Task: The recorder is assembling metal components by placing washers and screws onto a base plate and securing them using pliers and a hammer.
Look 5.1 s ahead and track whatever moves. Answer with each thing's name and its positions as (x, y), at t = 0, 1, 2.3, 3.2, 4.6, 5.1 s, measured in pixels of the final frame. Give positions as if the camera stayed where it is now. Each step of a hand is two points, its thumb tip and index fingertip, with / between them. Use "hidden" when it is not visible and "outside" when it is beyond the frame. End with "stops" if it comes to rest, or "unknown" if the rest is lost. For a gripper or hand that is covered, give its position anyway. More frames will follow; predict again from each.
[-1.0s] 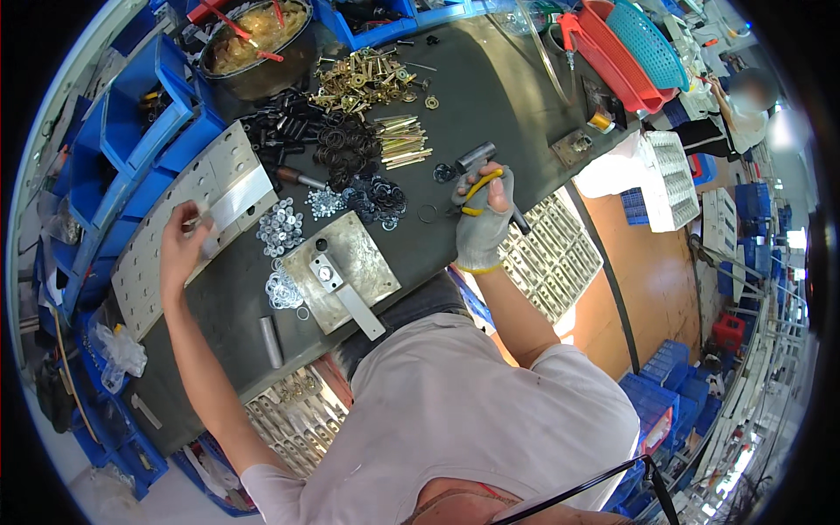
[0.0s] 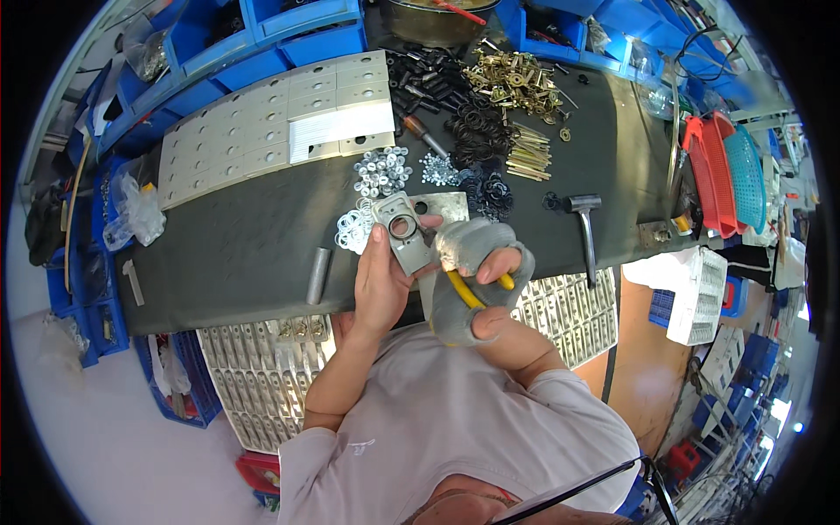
yellow-handled pliers: (475, 281) (466, 263) (464, 260) (546, 154) (442, 263) (464, 260)
rectangular metal plate with round hole: (403, 232) (421, 266) (421, 229) stops
thin brass pin: hidden hidden hidden hidden (407, 241) (428, 266)
left hand: (371, 225)/(415, 203) (437, 264)/(445, 260) (406, 203)/(408, 201) (305, 233)/(303, 222) (393, 231)/(411, 239) (426, 284)/(422, 283)
right hand: (488, 348)/(480, 277) (508, 291)/(448, 218) (436, 250)/(445, 261) (540, 155)/(547, 146) (413, 250)/(415, 240) (431, 267)/(433, 256)

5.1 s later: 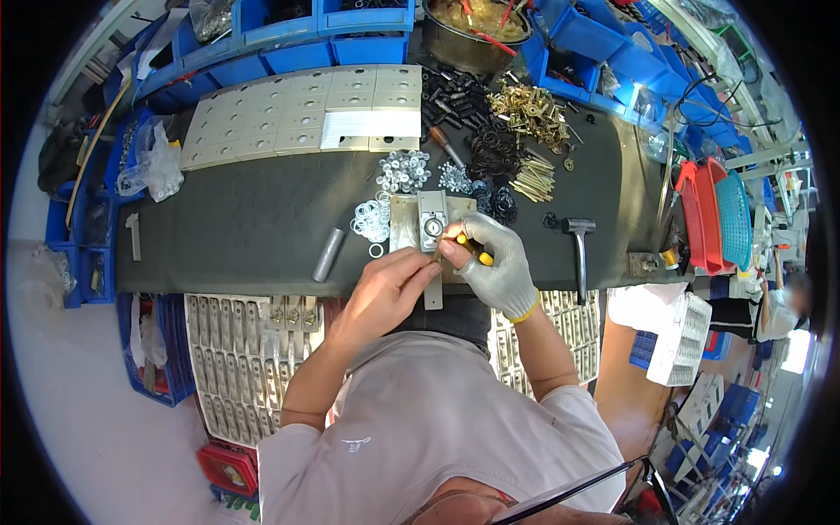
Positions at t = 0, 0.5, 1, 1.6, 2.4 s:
yellow-handled pliers: (472, 248) (464, 226) (451, 233) (456, 220) (570, 140)
thin brass pin: (438, 252) (438, 224) (435, 225) hidden hidden
left hand: (433, 270)/(429, 269) (430, 250)/(409, 198) (442, 245)/(418, 192) (438, 244)/(420, 192) (429, 247)/(408, 197)
right hand: (442, 250)/(444, 242) (450, 223)/(450, 216) (441, 231)/(442, 218) (434, 219)/(451, 215) (565, 139)/(572, 140)

